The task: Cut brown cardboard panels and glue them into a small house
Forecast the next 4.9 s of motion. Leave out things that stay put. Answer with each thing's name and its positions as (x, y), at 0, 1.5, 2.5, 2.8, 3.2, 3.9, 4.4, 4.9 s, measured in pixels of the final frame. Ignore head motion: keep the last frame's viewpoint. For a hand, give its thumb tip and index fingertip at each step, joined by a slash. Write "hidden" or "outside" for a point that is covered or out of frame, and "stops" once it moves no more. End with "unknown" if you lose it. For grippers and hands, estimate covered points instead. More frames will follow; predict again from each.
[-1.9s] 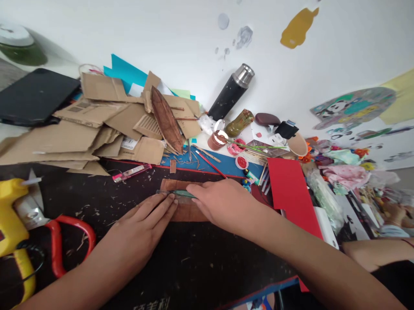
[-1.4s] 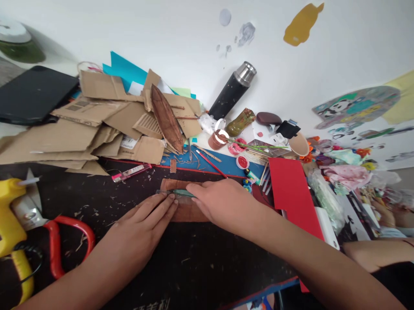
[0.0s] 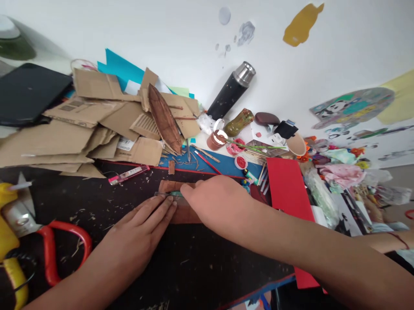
brown cardboard panel with window slots: (183, 208) (184, 210) (190, 221) (190, 221) (169, 213) (172, 216) (184, 234) (200, 222)
green utility knife: (177, 195) (182, 194) (212, 176) (222, 185) stops
clear plastic ruler: (181, 201) (182, 201) (183, 200) (173, 181) (165, 170) (178, 164) stops
left hand: (151, 230)/(176, 205) (151, 227)/(175, 206) (163, 214)/(163, 203) (141, 192)/(138, 189) (141, 187)/(141, 184) (164, 226)/(153, 188) (159, 227)/(158, 203) (166, 206)/(160, 200)
right hand: (196, 197)/(191, 193) (199, 198)/(193, 194) (215, 182)/(215, 172) (213, 184)/(210, 178) (166, 213)/(174, 183) (162, 213)/(176, 190) (170, 211)/(181, 200) (193, 189)/(193, 193)

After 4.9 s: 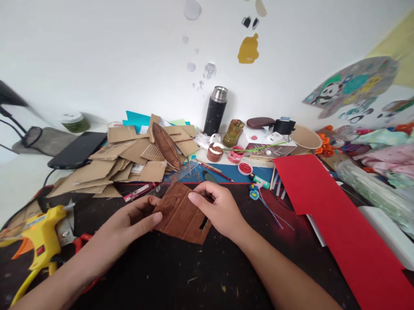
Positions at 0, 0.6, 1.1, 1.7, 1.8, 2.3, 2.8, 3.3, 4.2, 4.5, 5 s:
brown cardboard panel with window slots: (182, 214) (170, 238) (167, 249) (164, 253) (168, 248) (164, 244) (172, 237) (174, 238) (175, 242) (173, 245) (172, 248)
left hand: (163, 211)/(163, 210) (162, 206)/(164, 208) (169, 212)/(171, 212) (166, 212)/(171, 204) (166, 209)/(171, 202) (159, 215)/(168, 204) (165, 206)/(166, 206) (169, 217)/(173, 206) (167, 205)/(171, 211) (165, 204)/(169, 212) (163, 206)/(164, 215)
right hand: (188, 195)/(192, 199) (178, 204)/(184, 209) (173, 207)/(175, 211) (175, 205)/(174, 209) (176, 204)/(176, 207) (179, 203)/(177, 211) (185, 198)/(189, 199) (176, 207)/(181, 207) (178, 208)/(181, 215) stops

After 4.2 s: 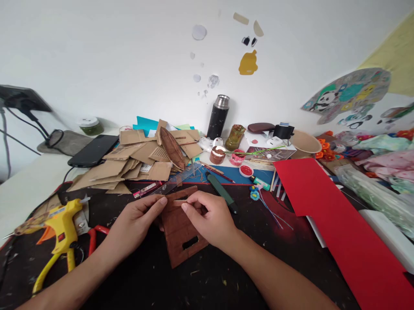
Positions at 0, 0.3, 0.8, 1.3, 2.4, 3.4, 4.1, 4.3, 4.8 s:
brown cardboard panel with window slots: (182, 227) (180, 230) (178, 235) (173, 225) (176, 225) (177, 221) (179, 221) (178, 221) (175, 215)
small rectangular cardboard cutout: (179, 202) (178, 203) (177, 204) (188, 197) (193, 187) hidden hidden hidden (193, 187)
left hand: (173, 199)/(176, 207) (172, 198)/(174, 208) (170, 201)/(169, 211) (162, 192)/(165, 194) (154, 192)/(171, 193) (161, 190)/(172, 189) (170, 203)/(174, 203) (169, 202)/(173, 203) (172, 204)/(167, 195)
right hand: (183, 204)/(185, 211) (183, 203)/(186, 211) (183, 204)/(186, 211) (191, 194)/(198, 202) (186, 197)/(193, 203) (188, 195)/(193, 200) (184, 200)/(187, 204) (186, 200)/(187, 204) (181, 207)/(184, 210)

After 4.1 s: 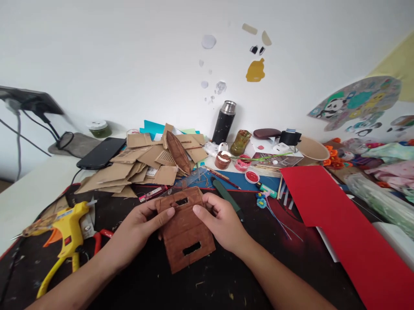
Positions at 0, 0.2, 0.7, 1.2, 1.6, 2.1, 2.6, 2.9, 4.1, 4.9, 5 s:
brown cardboard panel with window slots: (185, 228) (185, 229) (181, 222) (179, 200) (191, 210) (189, 211) (186, 194) (183, 193) (190, 195) (189, 197) (192, 191)
left hand: (177, 210)/(179, 209) (175, 208)/(179, 210) (179, 210)/(173, 200) (168, 196)/(165, 190) (180, 221)/(179, 217) (173, 206)/(172, 206) (181, 214)/(173, 218) (179, 212)/(171, 211) (180, 209)/(175, 208) (178, 208)/(170, 208) (173, 202)/(170, 203)
right hand: (191, 207)/(193, 211) (193, 207)/(193, 210) (188, 214)/(190, 217) (199, 198)/(196, 204) (209, 188)/(213, 203) (206, 191)/(210, 205) (209, 187)/(213, 200) (206, 192)/(209, 202) (192, 204)/(203, 226) (188, 208)/(196, 225) (196, 199)/(205, 226)

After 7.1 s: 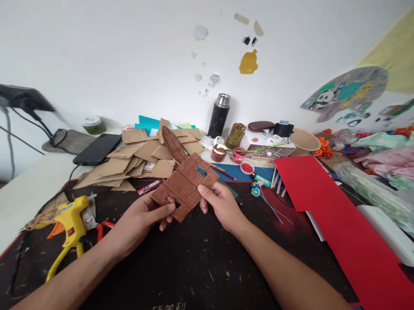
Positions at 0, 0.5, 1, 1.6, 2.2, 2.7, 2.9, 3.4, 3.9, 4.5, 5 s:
brown cardboard panel with window slots: (185, 186) (183, 186) (182, 185) (178, 182) (168, 192) (172, 186) (168, 189) (172, 216) stops
left hand: (179, 205)/(175, 203) (180, 202)/(170, 213) (171, 193)/(171, 204) (165, 188)/(166, 190) (152, 181)/(153, 172) (161, 186)/(166, 179) (155, 183)/(160, 171) (174, 198)/(170, 178) (178, 204)/(172, 179) (178, 204)/(173, 180) (179, 208)/(173, 180)
right hand: (198, 185)/(201, 197) (196, 187)/(201, 201) (192, 189)/(200, 215) (198, 186)/(197, 203) (187, 197)/(187, 204) (192, 190)/(190, 197) (191, 192)/(191, 200) (182, 213)/(179, 192) stops

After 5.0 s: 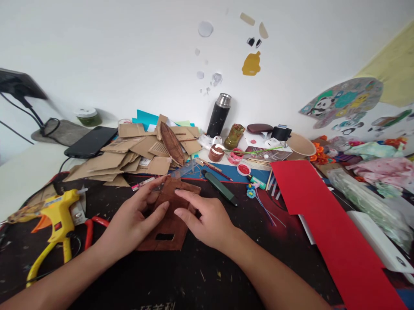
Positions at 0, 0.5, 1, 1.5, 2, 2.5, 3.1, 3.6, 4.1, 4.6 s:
brown cardboard panel with window slots: (169, 215) (168, 215) (166, 208) (168, 214) (169, 215) (166, 201) (181, 191) (175, 197) (173, 188) (171, 196)
left hand: (174, 206)/(170, 178) (174, 202)/(168, 177) (165, 191)/(161, 171) (170, 198)/(167, 175) (170, 199)/(167, 177) (160, 184)/(156, 170) (171, 194)/(171, 182) (163, 186)/(161, 187) (164, 187)/(165, 184) (163, 188)/(166, 183)
right hand: (175, 211)/(172, 191) (172, 214)/(172, 191) (178, 211)/(175, 192) (174, 213)/(172, 189) (174, 214)/(173, 191) (203, 178)/(195, 175) (200, 179)/(205, 195) (203, 176)/(200, 189) (203, 177)/(200, 188) (195, 186)/(192, 192)

